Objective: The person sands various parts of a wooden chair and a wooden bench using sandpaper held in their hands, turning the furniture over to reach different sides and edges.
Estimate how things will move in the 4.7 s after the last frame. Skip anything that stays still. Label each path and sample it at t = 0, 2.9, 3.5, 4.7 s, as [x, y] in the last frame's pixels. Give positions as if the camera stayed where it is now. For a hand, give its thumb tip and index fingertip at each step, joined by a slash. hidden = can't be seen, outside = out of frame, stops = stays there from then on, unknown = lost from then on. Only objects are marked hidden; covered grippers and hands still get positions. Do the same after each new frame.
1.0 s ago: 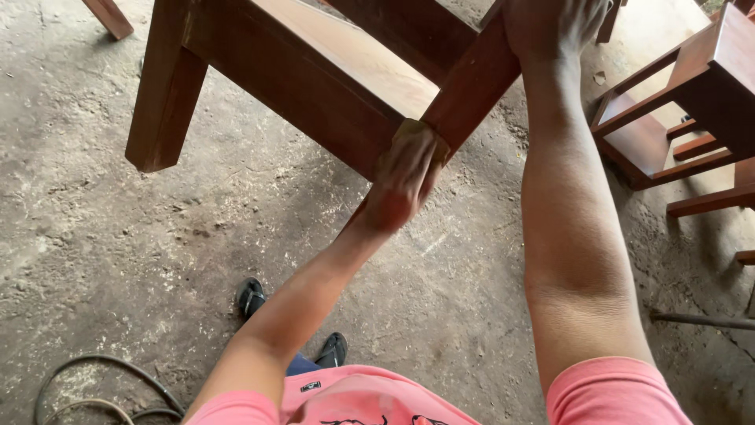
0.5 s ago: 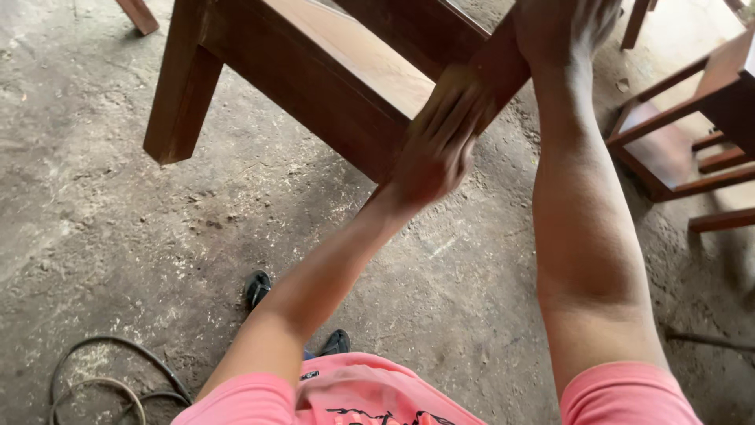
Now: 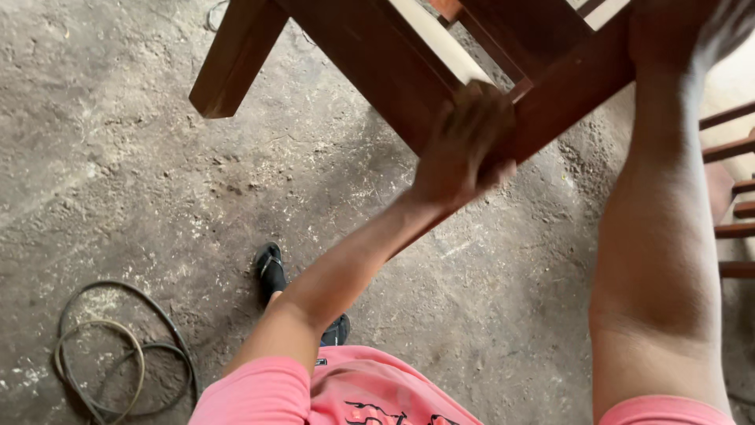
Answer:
yellow-green folded sandpaper sheet: [478, 90] outside outside outside
left hand: [505, 168]/[499, 114] outside outside outside

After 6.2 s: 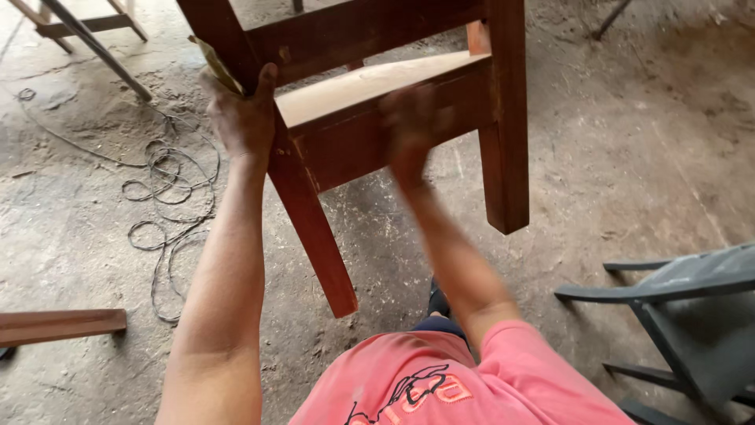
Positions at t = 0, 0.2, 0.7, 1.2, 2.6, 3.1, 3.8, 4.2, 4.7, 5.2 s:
yellow-green folded sandpaper sheet: [219, 66] [219, 65] [223, 74] [222, 68] [222, 79] [239, 86] [238, 92] [237, 91] [240, 91] [246, 89]
small tan sandpaper piece: [403, 106] [338, 130] [367, 127] [381, 118] [326, 137] [362, 119] [361, 124] [355, 128] [356, 141] [317, 161]
left hand: [269, 65]/[220, 71] [271, 65]/[210, 74] [269, 73]/[224, 77] [246, 66]/[228, 75] [240, 75]/[227, 83] [243, 65]/[222, 74] [242, 68]/[244, 92] [241, 70]/[233, 96] [249, 76]/[231, 99] [252, 77]/[250, 88]
right hand: [410, 104]/[405, 90] [355, 128]/[343, 113] [382, 124]/[369, 109] [384, 123]/[372, 113] [345, 141]/[321, 136] [382, 128]/[365, 106] [388, 125]/[361, 123] [384, 128]/[353, 126] [364, 152]/[337, 144] [319, 176]/[303, 154]

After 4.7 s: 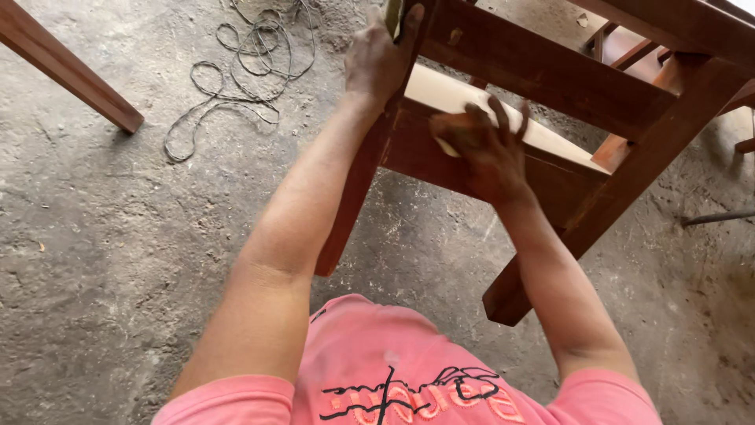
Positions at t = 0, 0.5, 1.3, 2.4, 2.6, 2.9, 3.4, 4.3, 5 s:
yellow-green folded sandpaper sheet: [394, 18] [398, 22] hidden outside outside outside outside outside outside
small tan sandpaper piece: [447, 135] [403, 125] [391, 117] [580, 165] [455, 113] [580, 151] [546, 148] [500, 136] [527, 146]
left hand: [413, 11]/[380, 19] [412, 16]/[400, 25] [406, 14]/[401, 19] outside outside outside outside outside/[387, 0] outside
right hand: [444, 150]/[431, 124] [393, 138]/[398, 109] [386, 134]/[396, 108] [543, 148]/[544, 136] [461, 122]/[476, 104] [570, 151]/[581, 138] [539, 152]/[548, 131] [512, 146]/[513, 121] [538, 156]/[530, 134]

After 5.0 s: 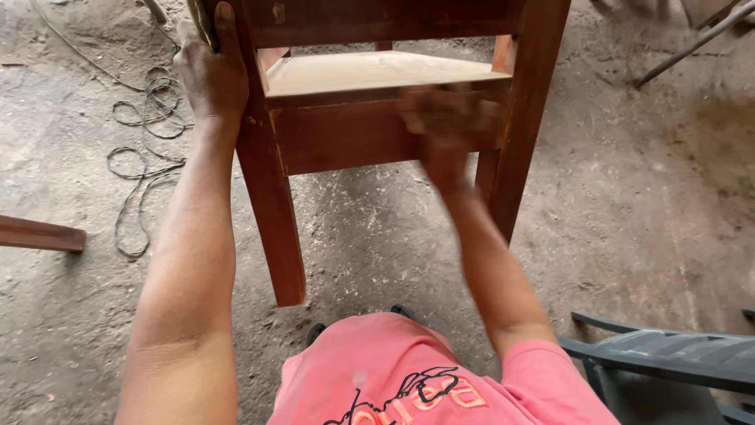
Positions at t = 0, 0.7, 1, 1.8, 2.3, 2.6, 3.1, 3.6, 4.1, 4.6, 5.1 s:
yellow-green folded sandpaper sheet: [203, 24] [210, 36] [213, 37] [217, 30] [215, 38] [216, 38] [214, 33] [204, 17] [201, 29] [303, 36] [309, 31]
small tan sandpaper piece: [422, 109] [477, 103] [423, 120] [405, 114] [423, 110] [403, 109] [366, 116] [433, 102] [417, 137] [442, 142] [357, 139]
left hand: [222, 13]/[211, 31] [218, 15]/[212, 32] [220, 17]/[212, 35] [224, 5]/[221, 30] [221, 8]/[221, 28] [223, 11]/[221, 26] [223, 13]/[217, 17] [230, 16]/[205, 27] [224, 30]/[202, 35] [311, 59]/outside [321, 35]/[288, 21]
right hand: [438, 112]/[418, 96] [474, 97]/[481, 90] [412, 117]/[406, 104] [415, 114]/[393, 100] [422, 122]/[395, 107] [412, 111]/[381, 99] [373, 112]/[328, 111] [426, 112]/[408, 97] [406, 144]/[406, 121] [440, 149]/[444, 130] [353, 130]/[345, 136]

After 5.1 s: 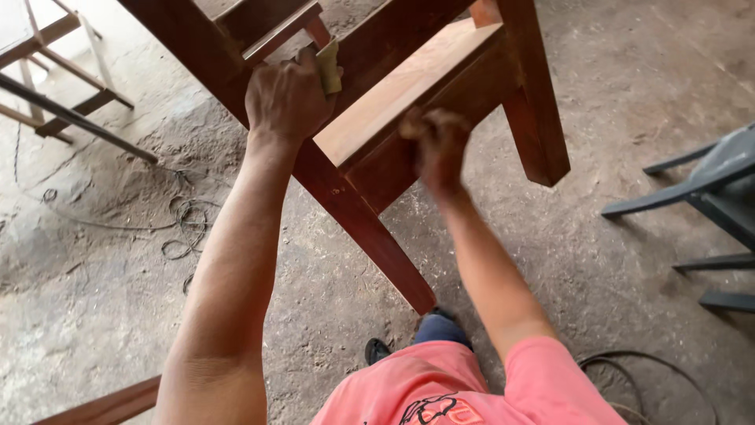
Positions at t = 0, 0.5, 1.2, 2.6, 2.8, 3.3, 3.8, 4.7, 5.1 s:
yellow-green folded sandpaper sheet: [328, 67] [323, 56] [323, 57] [322, 62] [323, 63] [323, 62] [295, 34] [237, 15] [274, 36]
small tan sandpaper piece: [413, 123] [452, 94] [437, 101] [434, 113] [489, 54] [462, 68] [423, 28] [388, 69] [367, 99]
left hand: [339, 63]/[308, 71] [336, 60]/[300, 53] [332, 61]/[298, 64] [332, 62]/[299, 70] [335, 65]/[299, 66] [332, 65]/[300, 72] [292, 52]/[279, 19] [249, 18]/[223, 11] [284, 40]/[252, 45]
right hand: [406, 118]/[402, 127] [437, 103]/[436, 100] [436, 103]/[430, 102] [433, 113]/[431, 99] [467, 63]/[467, 50] [465, 61]/[468, 51] [412, 47]/[410, 20] [378, 89]/[371, 68] [356, 123]/[339, 102]

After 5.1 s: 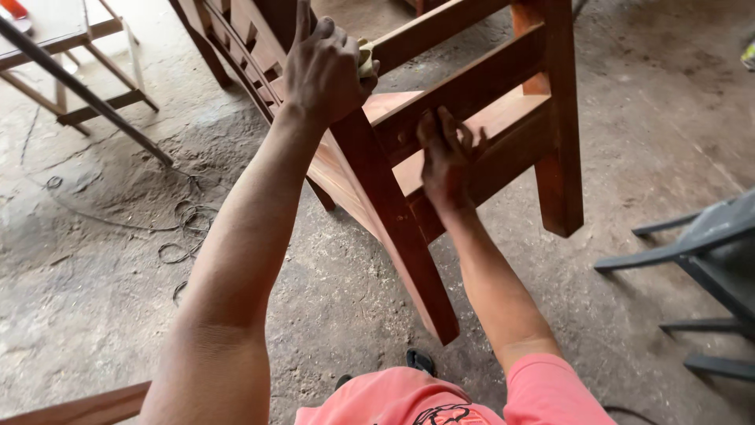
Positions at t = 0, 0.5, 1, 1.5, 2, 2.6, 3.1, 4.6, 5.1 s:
yellow-green folded sandpaper sheet: [365, 59] [364, 58] [363, 49] [360, 44] [356, 40] [351, 41] [348, 40] outside [365, 20]
small tan sandpaper piece: [434, 123] [424, 129] [410, 124] [423, 111] [425, 98] [466, 63] [514, 38] hidden [483, 60]
left hand: [373, 63]/[342, 64] [373, 52]/[346, 58] [364, 48]/[343, 45] [365, 40]/[340, 46] [367, 43]/[338, 46] [359, 44]/[334, 52] [348, 44]/[325, 59] outside [381, 75]/[387, 54]
right hand: [418, 142]/[409, 122] [410, 151]/[408, 137] [400, 141]/[396, 125] [408, 123]/[411, 114] [429, 118]/[423, 99] [454, 71]/[432, 78] [514, 38]/[486, 51] [483, 79]/[492, 52] [483, 61]/[483, 48]

